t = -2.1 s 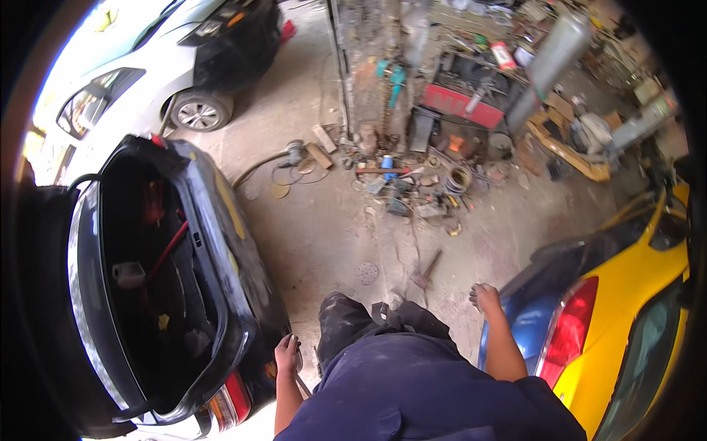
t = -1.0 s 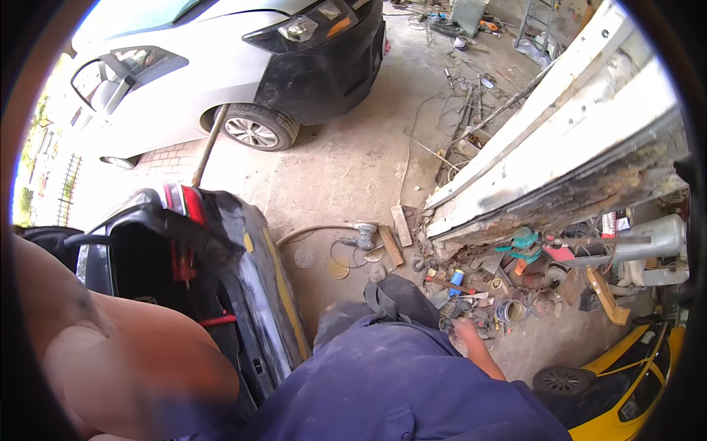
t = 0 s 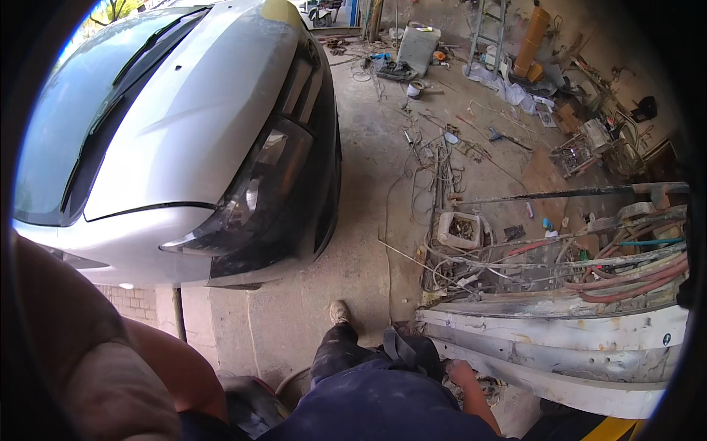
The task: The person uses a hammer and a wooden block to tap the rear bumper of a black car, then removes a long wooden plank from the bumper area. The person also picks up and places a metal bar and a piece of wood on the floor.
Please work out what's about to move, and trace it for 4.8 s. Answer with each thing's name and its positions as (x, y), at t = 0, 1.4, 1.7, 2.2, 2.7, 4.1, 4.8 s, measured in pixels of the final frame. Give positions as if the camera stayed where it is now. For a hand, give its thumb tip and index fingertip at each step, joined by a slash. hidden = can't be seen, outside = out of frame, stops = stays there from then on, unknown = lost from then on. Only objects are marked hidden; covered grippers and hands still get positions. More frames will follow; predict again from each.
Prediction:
long-handled sledgehammer: hidden (452, 173) (452, 173) (449, 170) (462, 136) (429, 265) (431, 380)
right hand: (444, 370)/(446, 368) (445, 208)/(447, 215) (449, 199)/(451, 201) (446, 196)/(448, 197) (440, 157)/(437, 164) (432, 262)/(437, 254) (308, 356)/(315, 353)

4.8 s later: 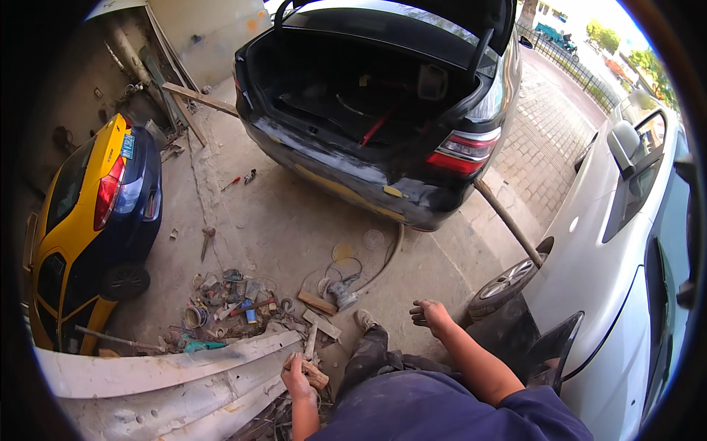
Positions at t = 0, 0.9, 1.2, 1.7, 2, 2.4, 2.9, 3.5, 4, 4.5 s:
long-handled sledgehammer: (310, 351) (220, 240) (184, 151) (165, 89) (168, 66) (188, 60) (197, 69) (204, 70) stops
left hand: (296, 357)/(300, 358) (223, 257)/(226, 259) (193, 166)/(198, 170) (188, 88)/(189, 92) (186, 68)/(187, 63) (184, 88)/(185, 79) (179, 88)/(178, 86) (187, 83)/(186, 80) (189, 59)/(189, 58) (185, 67)/(186, 62)
right hand: (418, 301)/(412, 304) (308, 197)/(310, 202) (225, 172)/(219, 169) (181, 118)/(181, 117) (191, 79)/(192, 81) (198, 73)/(197, 76) (211, 80)/(210, 79) (230, 86)/(226, 86) (223, 99)/(219, 99) (223, 95)/(221, 96)

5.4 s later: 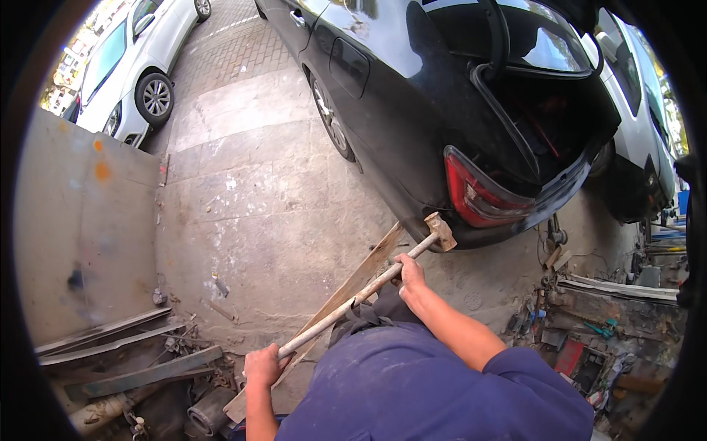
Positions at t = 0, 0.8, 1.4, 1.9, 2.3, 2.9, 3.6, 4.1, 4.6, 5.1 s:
long-handled sledgehammer: (356, 300) (368, 305) (371, 301) (369, 305) (368, 304) (367, 305) (364, 306) (368, 311) (371, 310) (376, 320)
left hand: (292, 357)/(275, 358) (308, 364)/(296, 364) (317, 357)/(307, 356) (321, 350)/(313, 349) (315, 347)/(314, 346) (315, 348)/(314, 347) (308, 368)/(290, 347) (296, 380)/(279, 357) stops
right hand: (398, 255)/(398, 259) (404, 252)/(404, 263) (406, 252)/(407, 259) (409, 247)/(412, 250) (412, 246)/(414, 249) (412, 247)/(413, 249) (407, 251)/(410, 253) (408, 254)/(411, 257) (412, 256)/(414, 259) (425, 264)/(425, 268)

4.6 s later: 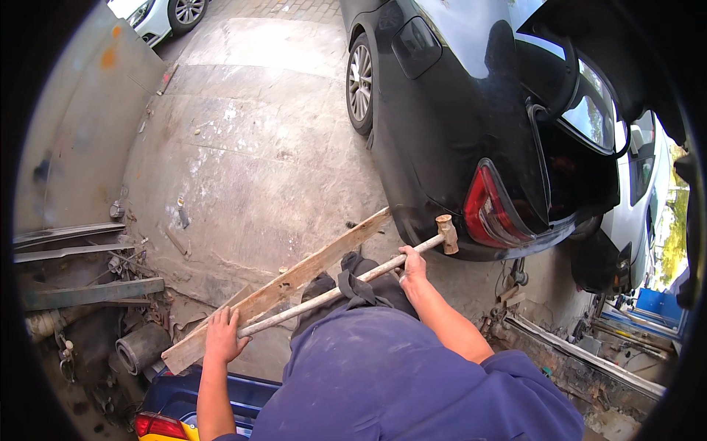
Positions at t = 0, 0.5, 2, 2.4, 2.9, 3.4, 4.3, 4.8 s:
long-handled sledgehammer: (347, 287) (348, 298) (413, 336) (412, 342) (411, 349) (410, 357) (387, 342) (386, 343)
left hand: (248, 340)/(236, 310) (247, 343)/(235, 311) (433, 238)/(429, 221) (446, 233)/(434, 211) (446, 233)/(435, 216) (442, 231)/(433, 218) (442, 223)/(438, 219) (433, 211)/(435, 205)
right hand: (401, 246)/(401, 249) (410, 257)/(408, 261) (432, 352)/(428, 348) (416, 356)/(412, 354) (418, 361)/(414, 359) (418, 363)/(414, 360) (396, 367)/(393, 363) (385, 372)/(383, 367)

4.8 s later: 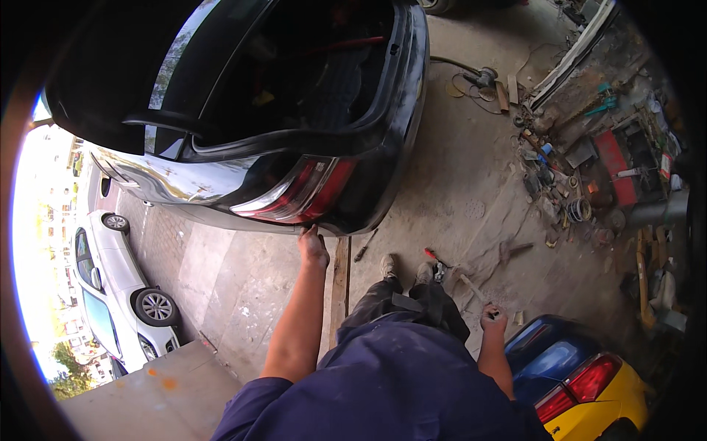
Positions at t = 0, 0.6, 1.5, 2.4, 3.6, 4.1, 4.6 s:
left hand: (315, 224)/(311, 219) (310, 226)/(309, 224) (286, 227)/(302, 215) (304, 250)/(318, 239) (307, 241)/(316, 235) (302, 250)/(315, 239) (299, 250)/(312, 250)
right hand: (498, 303)/(493, 302) (517, 293)/(510, 292) (512, 290)/(504, 289) (511, 298)/(505, 297) (508, 302)/(503, 300) (509, 295)/(504, 292) (518, 300)/(513, 299)

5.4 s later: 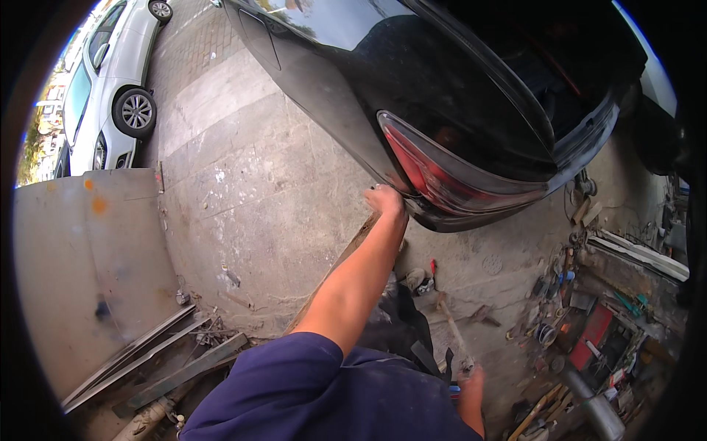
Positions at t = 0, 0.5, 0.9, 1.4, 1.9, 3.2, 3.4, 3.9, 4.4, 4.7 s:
long-handled sledgehammer: (453, 329) (455, 330) (458, 331) (459, 336) (460, 341) (468, 337) (466, 334) (431, 260) stops
left hand: (379, 185)/(374, 191) (386, 188)/(386, 190) (418, 204)/(398, 191) (418, 200)/(398, 188) (409, 193)/(399, 181) (397, 176)/(397, 177) (401, 181)/(402, 178) (405, 186)/(406, 181) (415, 195)/(413, 181) (416, 200)/(401, 188)
right hand: (478, 362)/(474, 358) (476, 356)/(470, 352) (475, 350)/(471, 348) (475, 347)/(470, 347) (468, 349)/(463, 348) (478, 345)/(469, 344) (476, 342)/(472, 348) (457, 334)/(455, 333) (452, 339)/(452, 337) (453, 342)/(453, 338)

